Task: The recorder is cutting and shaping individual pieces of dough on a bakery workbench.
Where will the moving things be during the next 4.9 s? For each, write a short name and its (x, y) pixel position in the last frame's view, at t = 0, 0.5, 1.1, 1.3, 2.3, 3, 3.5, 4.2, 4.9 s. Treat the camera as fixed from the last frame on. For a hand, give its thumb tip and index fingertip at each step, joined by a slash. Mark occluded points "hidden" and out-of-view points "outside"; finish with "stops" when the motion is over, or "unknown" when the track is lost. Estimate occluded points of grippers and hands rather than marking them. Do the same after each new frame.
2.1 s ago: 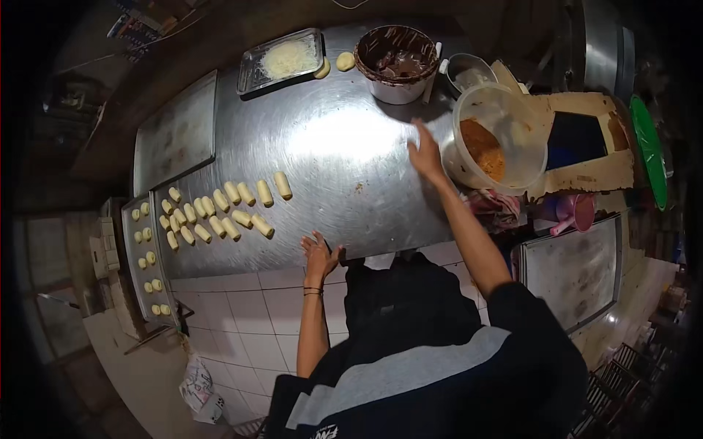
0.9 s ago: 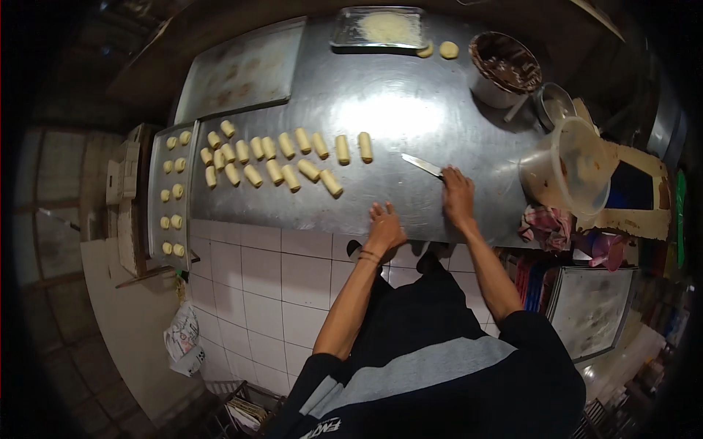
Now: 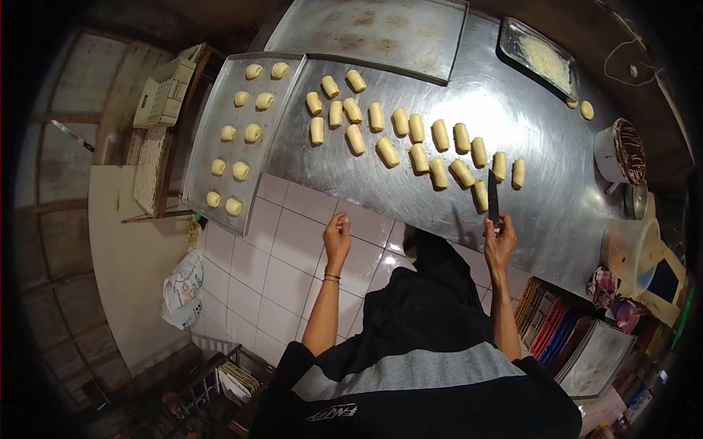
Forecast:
kitchen knife: (493, 202) (417, 155) (379, 172) (363, 167) (364, 178) (354, 170) (340, 167) (319, 167) (347, 198)
pale dough roll: (316, 131) (321, 132) (285, 148) (284, 151) hidden (308, 163) (316, 158) (317, 158) (299, 134)
left hand: (347, 221)/(345, 214) (314, 127)/(295, 113) (290, 148)/(276, 124) (291, 155)/(281, 132) (315, 162)/(315, 138) (308, 156)/(310, 150) (320, 167)/(318, 162) (322, 151)/(319, 151) (302, 127)/(299, 121)
right hand: (487, 221)/(492, 216) (421, 177)/(425, 175) (374, 195)/(380, 191) (361, 189)/(369, 185) (360, 202)/(369, 198) (351, 193)/(361, 189) (339, 180)/(344, 181) (326, 188)/(323, 162) (354, 223)/(349, 195)

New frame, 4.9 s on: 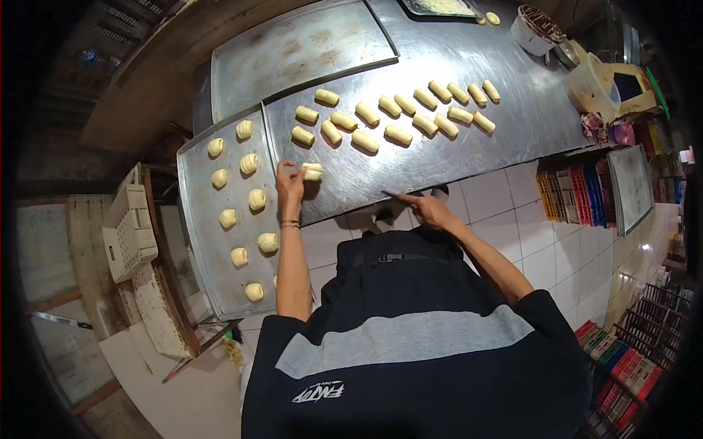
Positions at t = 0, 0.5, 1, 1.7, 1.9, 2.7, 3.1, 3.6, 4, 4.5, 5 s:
kitchen knife: (398, 196) (440, 171) (450, 173) (414, 181) (409, 187) (396, 175) (380, 176) (369, 177) (362, 177) (380, 190) (437, 175)
pale dough roll: (302, 136) (302, 133) (347, 182) (345, 194) (344, 197) (352, 172) (350, 174) (351, 172) (352, 176) (353, 174) (295, 144)
left hand: (304, 168)/(296, 165) (297, 134)/(305, 120) (352, 189)/(348, 163) (353, 165)/(338, 146) (336, 183)/(324, 167) (353, 185)/(351, 167) (349, 174)/(343, 171) (348, 167)/(348, 164) (346, 168)/(344, 169) (345, 165)/(343, 165) (290, 138)/(280, 137)
right hand: (419, 212)/(397, 193) (453, 191)/(444, 162) (460, 195)/(454, 168) (429, 201)/(416, 173) (426, 207)/(411, 181) (420, 194)/(400, 167) (405, 195)/(384, 167) (392, 197)/(370, 170) (383, 194)/(362, 172) (399, 203)/(381, 181) (450, 196)/(440, 169)

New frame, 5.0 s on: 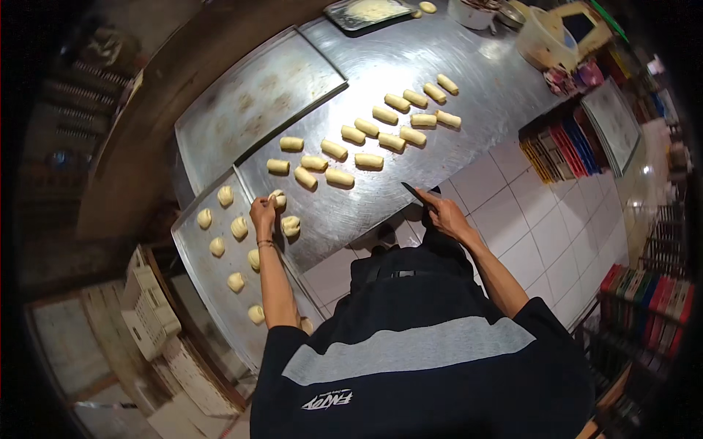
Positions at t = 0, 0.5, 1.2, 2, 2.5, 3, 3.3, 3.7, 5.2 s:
kitchen knife: (417, 194) (420, 177) (415, 183) (414, 180) (380, 191) (365, 208) (362, 214) (360, 210) (407, 196)
pale dough roll: (305, 177) (309, 167) (327, 191) (348, 220) (350, 210) (350, 206) (350, 210) (350, 209) (306, 188)
left hand: (271, 195)/(262, 196) (316, 164)/(303, 160) (346, 190)/(327, 173) (342, 220)/(334, 213) (357, 219)/(354, 209) (347, 200)/(344, 199) (345, 203)/(344, 202) (345, 202)/(344, 203) (344, 183)/(343, 172)
right hand: (435, 211)/(419, 187) (438, 200)/(425, 173) (434, 202)/(416, 175) (433, 201)/(416, 173) (403, 207)/(380, 184) (395, 225)/(368, 204) (389, 225)/(363, 208) (385, 222)/(361, 204) (427, 215)/(410, 190)

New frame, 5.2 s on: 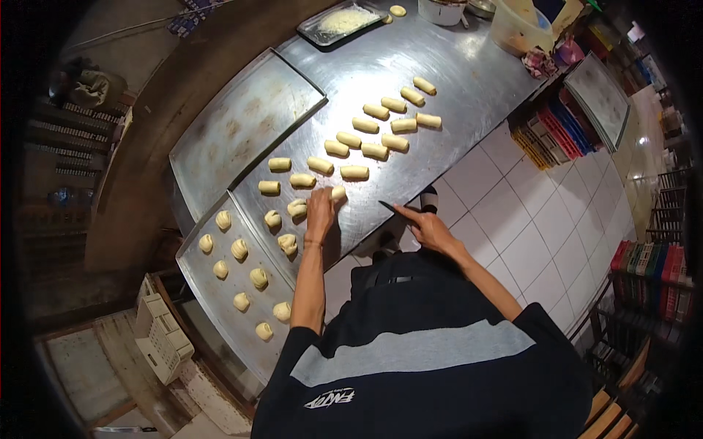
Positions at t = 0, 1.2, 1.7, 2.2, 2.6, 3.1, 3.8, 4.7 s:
kitchen knife: (394, 210) (385, 213) (375, 210) (383, 200) (352, 214) (352, 218) (416, 192) (443, 152)
pale dough roll: (334, 194) (347, 230) (343, 227) (347, 213) (341, 213) (343, 212) (313, 229) (313, 229)
pale dough roll: (302, 180) (302, 180) (302, 180) (302, 180) (302, 180) (302, 180) (302, 180) (361, 203)
left hand: (335, 202)/(333, 192) (327, 224)/(313, 214) (337, 224)/(333, 218) (351, 216)/(344, 215) (334, 206)/(330, 208) (335, 206)/(331, 207) (295, 214)/(293, 215) (351, 169)/(326, 153)
right hand: (416, 226)/(396, 204) (405, 227)/(383, 206) (393, 221)/(372, 201) (402, 214)/(382, 193) (378, 230)/(352, 210) (367, 226)/(347, 210) (429, 207)/(414, 184) (455, 168)/(444, 144)

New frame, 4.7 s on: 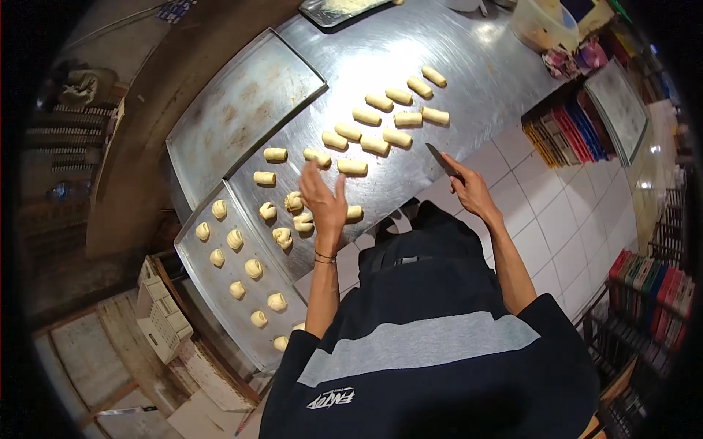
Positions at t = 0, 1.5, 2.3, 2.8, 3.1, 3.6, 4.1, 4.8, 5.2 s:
kitchen knife: (443, 161) (364, 185) (356, 209) (356, 216) (376, 216) (411, 178) (415, 180) (415, 200) (426, 184)
pale dough roll: (350, 213) (321, 217) (349, 209) (349, 211) (348, 209) (309, 183) stops
pale dough roll: (264, 178) (264, 178) (264, 178) (264, 178) (264, 178) (264, 178) (274, 176) (322, 205) (351, 222)
left hand: (341, 178)/(315, 160) (327, 221)/(319, 216) (340, 206)/(339, 208) (337, 209)/(335, 212) (336, 208)/(334, 209) (281, 174)/(284, 169) (279, 176)/(272, 171) (321, 190)/(294, 180) (321, 211)/(311, 202)
right hand: (454, 180)/(444, 153) (396, 189)/(366, 178) (385, 213)/(355, 202) (378, 225)/(355, 210) (405, 222)/(376, 208) (430, 193)/(410, 169) (433, 192)/(412, 170) (443, 209)/(413, 195) (449, 193)/(425, 178)

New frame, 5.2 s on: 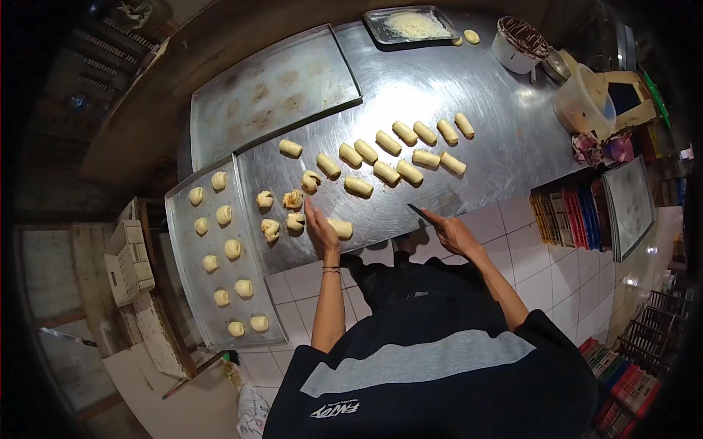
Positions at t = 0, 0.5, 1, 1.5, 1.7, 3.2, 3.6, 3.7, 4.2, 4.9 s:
kitchen knife: (423, 215) (377, 219) (358, 222) (341, 228) (344, 228) (369, 210) (394, 203) (392, 195) (424, 184) (406, 195)
pale dough roll: (339, 228) (336, 232) (330, 226) (331, 224) (333, 224) (275, 174) stops
pale dough roll: (290, 148) (290, 148) (290, 148) (290, 148) (290, 148) (294, 141) (310, 165) (330, 190) (343, 200) (329, 206)
left hand: (315, 208)/(308, 197) (332, 231)/(326, 229) (340, 229)/(331, 227) (325, 218)/(321, 223) (329, 217)/(323, 222) (284, 143)/(292, 132) (306, 169)/(302, 154) (323, 193)/(322, 183) (353, 201)/(332, 183) (326, 207)/(318, 206)
right hand: (442, 231)/(424, 209) (405, 233)/(377, 212) (385, 235)/(358, 216) (369, 241)/(344, 221) (364, 240)/(344, 220) (380, 231)/(371, 204) (403, 221)/(394, 194) (405, 214)/(393, 187) (441, 204)/(426, 181) (427, 208)/(407, 188)

